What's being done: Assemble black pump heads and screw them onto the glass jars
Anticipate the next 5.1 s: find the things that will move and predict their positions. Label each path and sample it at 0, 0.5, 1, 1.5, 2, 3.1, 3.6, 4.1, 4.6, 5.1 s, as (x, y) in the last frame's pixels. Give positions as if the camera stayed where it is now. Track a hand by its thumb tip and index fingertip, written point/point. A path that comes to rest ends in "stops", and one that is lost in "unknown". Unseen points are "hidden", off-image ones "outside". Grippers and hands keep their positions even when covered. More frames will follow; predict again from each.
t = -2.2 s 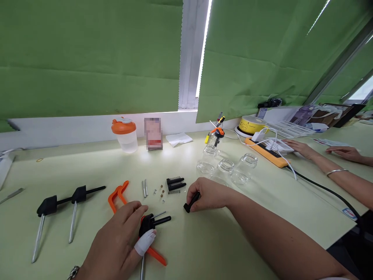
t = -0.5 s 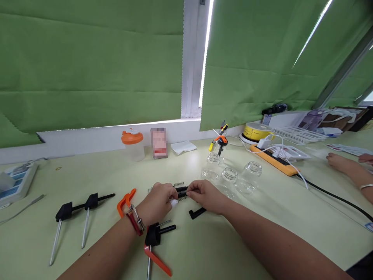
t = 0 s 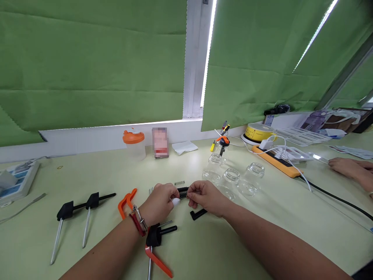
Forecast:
black pump head with metal spout: (154, 235) (154, 235) (154, 235) (154, 235) (154, 235) (156, 237) (147, 235) (150, 228) (161, 252) (133, 214)
orange lever: (159, 261) (159, 261) (159, 261) (159, 261) (159, 261) (160, 264) (139, 275) (137, 266) (145, 262) (114, 240)
black plastic pump tube: (198, 214) (198, 214) (198, 214) (199, 213) (184, 200) (180, 200) (179, 202) stops
thin metal pin: (167, 222) (167, 222) (167, 222) (167, 222) (167, 222) (168, 224) (160, 232) (160, 231) (162, 237) (155, 217)
left hand: (174, 200)/(178, 203) (174, 200)/(179, 201) (171, 189)/(182, 185) (171, 189)/(184, 183) (174, 192)/(185, 192) (158, 226)/(148, 230) (142, 252)/(146, 237) (144, 245)/(150, 237) (137, 276)/(154, 270) (124, 229)/(128, 226)
right hand: (188, 195)/(188, 197) (190, 201)/(187, 200) (193, 199)/(189, 200) (202, 228)/(195, 213) (181, 209)/(182, 199) (181, 206)/(172, 194) (171, 215)/(161, 212) (161, 238)/(169, 249) (149, 232)/(160, 236) (147, 209)/(152, 214)

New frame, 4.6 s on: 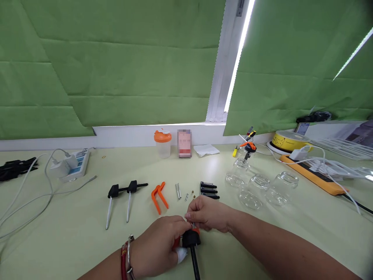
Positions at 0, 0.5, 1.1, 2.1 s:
black pump head with metal spout: (191, 237) (166, 200) (170, 196) (191, 170)
orange lever: (178, 242) (154, 218) (161, 212) (164, 185)
thin metal pin: (193, 224) (186, 205) (180, 189) (180, 189)
left hand: (176, 248)/(189, 247) (164, 209)/(166, 208) (168, 203)/(171, 198) (168, 200)/(167, 199)
right hand: (183, 217)/(192, 223) (176, 199)/(180, 204) (174, 202)/(179, 208) (196, 175)/(197, 183)

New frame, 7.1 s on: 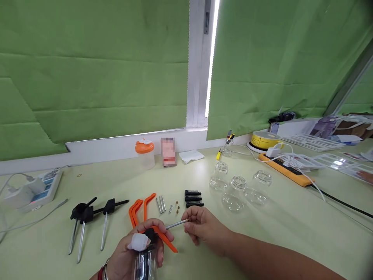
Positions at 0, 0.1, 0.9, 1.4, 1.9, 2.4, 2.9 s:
black pump head with metal spout: (149, 236) (148, 236) (148, 234) (133, 224) (131, 224) (144, 238) (146, 240)
orange lever: (164, 238) (163, 237) (163, 237) (148, 219) (144, 212) (155, 221) (153, 216)
clear glass jar: (145, 265) (144, 265) (143, 262) (136, 265) (147, 257) (178, 248) (177, 244)
black plastic pump tube: hidden hidden hidden (134, 272) (145, 260) (179, 243) (178, 241)
left hand: (151, 241)/(163, 230) (150, 240)/(163, 229) (149, 234)/(162, 228) (131, 224)/(146, 214) (131, 218)/(141, 205) (156, 235)/(158, 224) (150, 224)/(154, 222)
right hand: (182, 222)/(185, 222) (183, 217)/(184, 222) (185, 209)/(187, 223) (187, 222)/(186, 230) (179, 214)/(179, 223) (192, 228)/(186, 229) (196, 240)/(185, 213)

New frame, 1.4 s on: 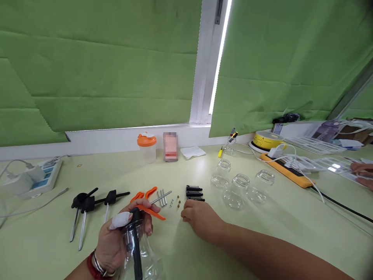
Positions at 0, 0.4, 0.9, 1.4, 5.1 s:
black pump head with metal spout: (136, 216) (133, 216) (147, 231) (148, 232) (150, 228)
orange lever: (150, 212) (146, 205) (158, 214) (156, 209) (158, 202)
clear glass jar: (139, 257) (150, 249) (180, 241) (180, 237) (243, 177)
black plastic pump tube: (137, 263) (148, 252) (182, 236) (181, 234) (179, 228)
thin metal pin: hidden hidden (164, 242) (161, 238) (160, 234)
left hand: (133, 216)/(149, 206) (133, 210)/(144, 198) (159, 228)/(161, 217) (153, 217)/(156, 215) (150, 211)/(158, 217)
right hand: (188, 217)/(187, 224) (180, 208)/(181, 217) (196, 223)/(188, 223) (200, 234)/(188, 208) (247, 172)/(250, 165)

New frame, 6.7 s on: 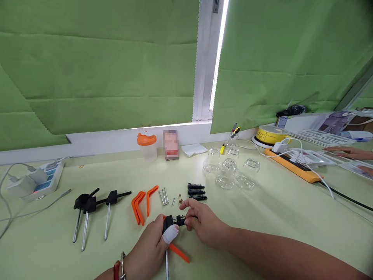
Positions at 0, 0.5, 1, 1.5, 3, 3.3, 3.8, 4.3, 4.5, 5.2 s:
black pump head with metal spout: (168, 223) (167, 219) (163, 215) (162, 215) (169, 225) (171, 228) (178, 230) hidden hidden hidden
orange lever: (178, 252) (178, 245) (172, 237) (171, 238) (171, 255) (173, 260) (179, 266) stops
black plastic pump tube: (181, 221) (180, 216) (178, 212) (177, 213) (196, 202) (197, 201) (201, 202) (202, 202) (203, 204) (204, 214)
thin metal pin: (175, 219) hidden hidden hidden (178, 221) (182, 225) hidden hidden hidden hidden
left hand: (178, 228)/(170, 235) (175, 219)/(168, 232) (174, 214)/(164, 227) (171, 212)/(164, 227) (179, 227)/(168, 233) (179, 233)/(168, 238) (188, 249)/(186, 227) (213, 239)/(200, 220) (213, 237)/(198, 220) (207, 233)/(199, 220)
right hand: (189, 223)/(182, 212) (186, 220)/(183, 214) (182, 216)/(180, 211) (182, 216)/(179, 210) (197, 201)/(198, 203) (199, 198)/(199, 203) (201, 199)/(203, 205) (202, 197)/(204, 202) (209, 196)/(211, 198) (206, 223)/(207, 216)

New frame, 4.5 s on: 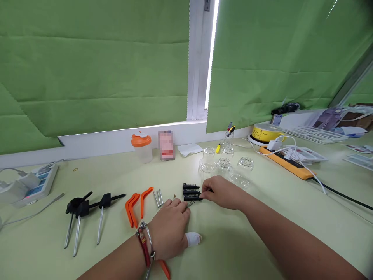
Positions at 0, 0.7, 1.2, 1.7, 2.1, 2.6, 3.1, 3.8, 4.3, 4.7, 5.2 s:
black pump head with metal spout: hidden hidden (162, 232) (157, 240) (158, 239) (162, 241) (161, 233) (174, 266) (171, 278) (170, 277) (165, 245)
orange lever: (165, 269) (165, 269) (164, 270) (158, 278) (159, 275) outside (144, 255) (173, 257) (168, 270) (166, 270) (155, 239)
black plastic pump tube: (195, 206) (197, 215) (191, 206) (188, 206) (192, 203) stops
thin metal pin: hidden hidden hidden (167, 237) (167, 235) (172, 241) (170, 242) (169, 247) (148, 199) (146, 206) (146, 206)
left hand: (205, 238)/(192, 221) (199, 234)/(192, 221) (170, 240)/(172, 226) (155, 257)/(163, 228) (152, 259)/(161, 226) (161, 256)/(167, 224) (159, 245)/(164, 226) outside/(178, 264) outside/(172, 276) outside/(168, 277) (159, 255)/(167, 243)
right hand: (202, 196)/(204, 198) (200, 224)/(201, 216) (192, 213)/(193, 196) (181, 216)/(180, 184) (188, 213)/(183, 188) (187, 213)/(180, 187) (180, 228)/(184, 231) (168, 232)/(176, 236) (158, 212)/(152, 213) (169, 224)/(163, 221) (160, 246)/(157, 247)

